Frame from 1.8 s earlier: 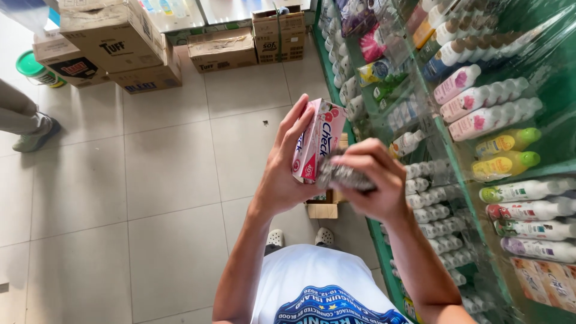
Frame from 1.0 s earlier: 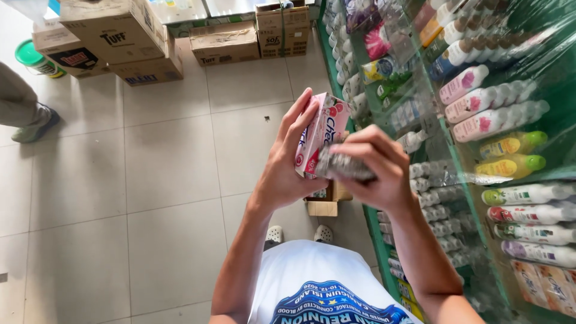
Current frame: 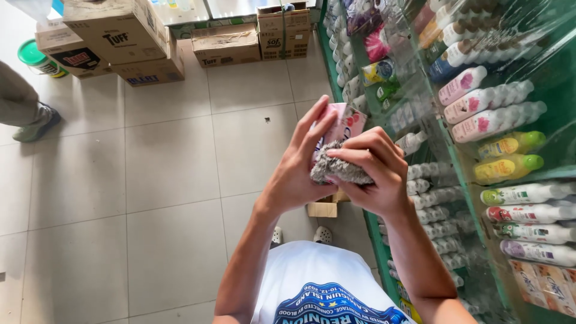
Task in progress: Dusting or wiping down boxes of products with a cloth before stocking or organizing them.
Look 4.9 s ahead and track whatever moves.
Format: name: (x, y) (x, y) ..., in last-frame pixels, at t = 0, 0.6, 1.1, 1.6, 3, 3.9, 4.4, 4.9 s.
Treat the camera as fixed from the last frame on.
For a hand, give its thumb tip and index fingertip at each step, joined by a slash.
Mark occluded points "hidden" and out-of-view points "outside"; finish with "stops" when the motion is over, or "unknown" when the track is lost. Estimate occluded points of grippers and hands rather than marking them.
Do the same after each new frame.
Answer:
pink and white Check soap box: (338, 135) (344, 137) (329, 144) (330, 149) (333, 147) (334, 142) (340, 156) (336, 142)
gray fluffy cloth: (339, 166) (342, 167) (375, 136) (372, 132) (365, 146) (341, 178) (367, 129) (351, 171)
left hand: (340, 181)/(338, 114) (343, 183)/(344, 117) (334, 177)/(334, 110) (335, 182)/(334, 117) (337, 183)/(337, 114) (348, 184)/(336, 111) (343, 189)/(347, 125) (341, 183)/(339, 113)
right hand: (327, 167)/(329, 152) (327, 169)/(333, 155) (360, 132)/(369, 121) (357, 130)/(368, 117) (348, 145)/(363, 131) (326, 177)/(334, 163) (350, 128)/(366, 117) (337, 166)/(347, 159)

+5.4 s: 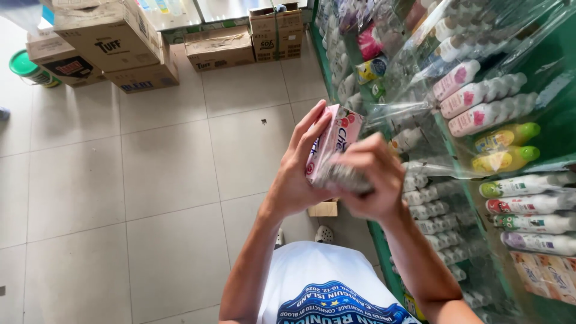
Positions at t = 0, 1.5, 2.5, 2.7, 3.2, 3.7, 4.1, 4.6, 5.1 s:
pink and white Check soap box: (334, 142) (332, 156) (326, 144) (325, 147) (324, 147) (324, 145) (326, 148) stops
gray fluffy cloth: (342, 177) (360, 152) (351, 165) (365, 149) (364, 154) (369, 150) (355, 170) (349, 172) (345, 171)
left hand: (351, 186)/(334, 114) (359, 196)/(345, 134) (344, 161)/(325, 116) (341, 163)/(326, 116) (339, 163)/(324, 115) (338, 160)/(322, 111) (338, 167)/(331, 117) (344, 168)/(334, 120) (347, 173)/(339, 124)
right hand: (324, 179)/(335, 159) (346, 160)/(355, 136) (338, 166)/(345, 152) (350, 147)/(362, 139) (348, 153)/(360, 140) (351, 148)/(365, 136) (342, 169)/(348, 158) (336, 175)/(341, 163) (331, 174)/(336, 163)

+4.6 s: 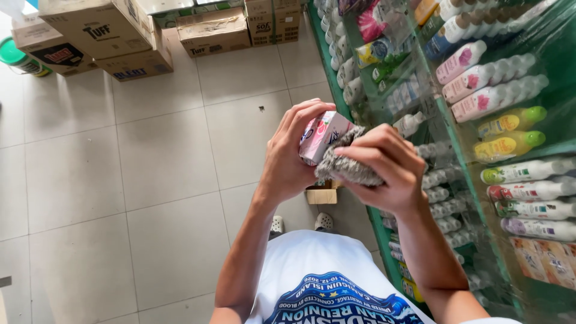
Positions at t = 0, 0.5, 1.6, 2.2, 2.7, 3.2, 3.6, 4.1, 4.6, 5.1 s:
pink and white Check soap box: (325, 137) (326, 139) (326, 138) (323, 140) (320, 138) (321, 138) (321, 140) (319, 138) (321, 136) (330, 147)
gray fluffy cloth: (347, 162) (344, 161) (337, 165) (347, 149) (337, 162) (349, 163) (363, 141) (364, 137) (366, 131) (358, 130)
right hand: (334, 165)/(339, 153) (329, 164)/(334, 152) (321, 170)/(328, 156) (330, 155)/(341, 137) (325, 166)/(329, 152) (332, 169)/(340, 153) (348, 142)/(357, 128) (353, 139)/(361, 125) (351, 132)/(364, 118) (340, 132)/(348, 118)

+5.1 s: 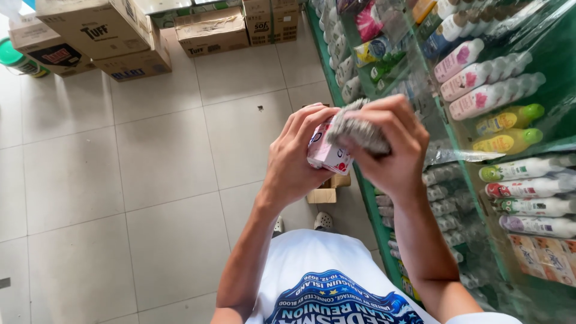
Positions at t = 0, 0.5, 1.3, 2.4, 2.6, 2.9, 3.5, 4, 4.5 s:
pink and white Check soap box: (330, 146) (331, 144) (314, 148) (324, 132) (317, 132) (317, 136) (330, 133) (328, 148) (348, 122)
gray fluffy cloth: (358, 129) (381, 122) (340, 179) (369, 140) (360, 148) (350, 159) (342, 167) (381, 114) (396, 127)
left hand: (343, 164)/(339, 111) (345, 171)/(333, 107) (295, 126)/(308, 105) (320, 167)/(321, 112) (303, 155)/(311, 89) (289, 165)/(322, 90) (310, 168)/(329, 91) (313, 179)/(319, 90) (326, 136)/(303, 100)
right hand: (340, 130)/(348, 116) (379, 115)/(388, 106) (326, 188)/(330, 170) (350, 146)/(359, 131) (341, 152)/(352, 138) (330, 157)/(346, 146) (324, 168)/(335, 153) (366, 111)/(380, 103) (385, 126)/(408, 103)

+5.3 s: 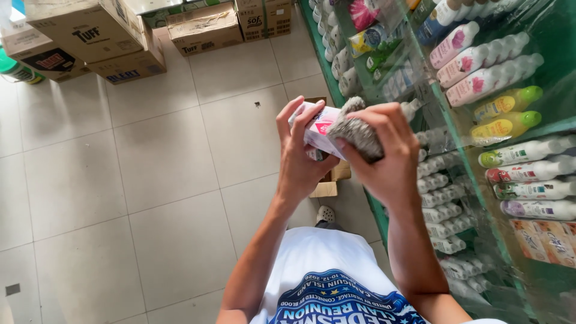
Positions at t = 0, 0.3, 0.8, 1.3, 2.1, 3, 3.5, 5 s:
pink and white Check soap box: (321, 128) (324, 127) (315, 127) (310, 124) (303, 119) (314, 117) stops
gray fluffy cloth: (356, 132) (354, 137) (349, 141) (336, 143) (332, 133) (349, 119) (336, 134) (358, 122)
left hand: (345, 152)/(322, 101) (342, 151)/(324, 97) (335, 150)/(316, 100) (331, 147)/(309, 100) (327, 138)/(302, 91) (330, 141)/(317, 85) (333, 143)/(319, 92) (333, 138)/(303, 85)
right hand: (338, 136)/(349, 118) (338, 138)/(348, 127) (331, 140)/(342, 131) (320, 145)/(331, 136) (318, 135)/(324, 122) (330, 119)/(341, 108) (322, 136)/(330, 125) (341, 126)/(353, 115)

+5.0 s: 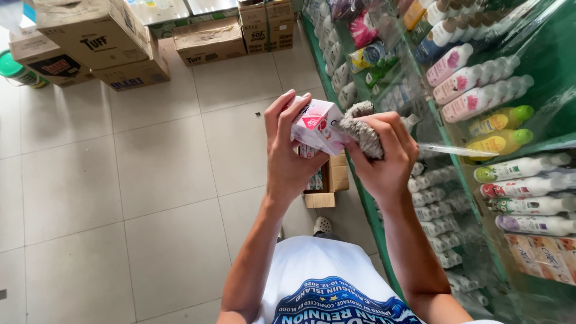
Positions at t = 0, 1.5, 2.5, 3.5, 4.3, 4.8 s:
gray fluffy cloth: (361, 130) (350, 151) (357, 131) (349, 144) (340, 140) (371, 113)
left hand: (337, 144)/(309, 93) (340, 140)/(311, 88) (343, 154)/(314, 107) (321, 139)/(320, 115) (308, 140)/(310, 107) (305, 145)/(306, 106)
right hand: (344, 133)/(357, 123) (338, 151)/(346, 142) (341, 135)/(353, 121) (331, 154)/(351, 143) (328, 149)/(343, 135) (360, 118)/(373, 107)

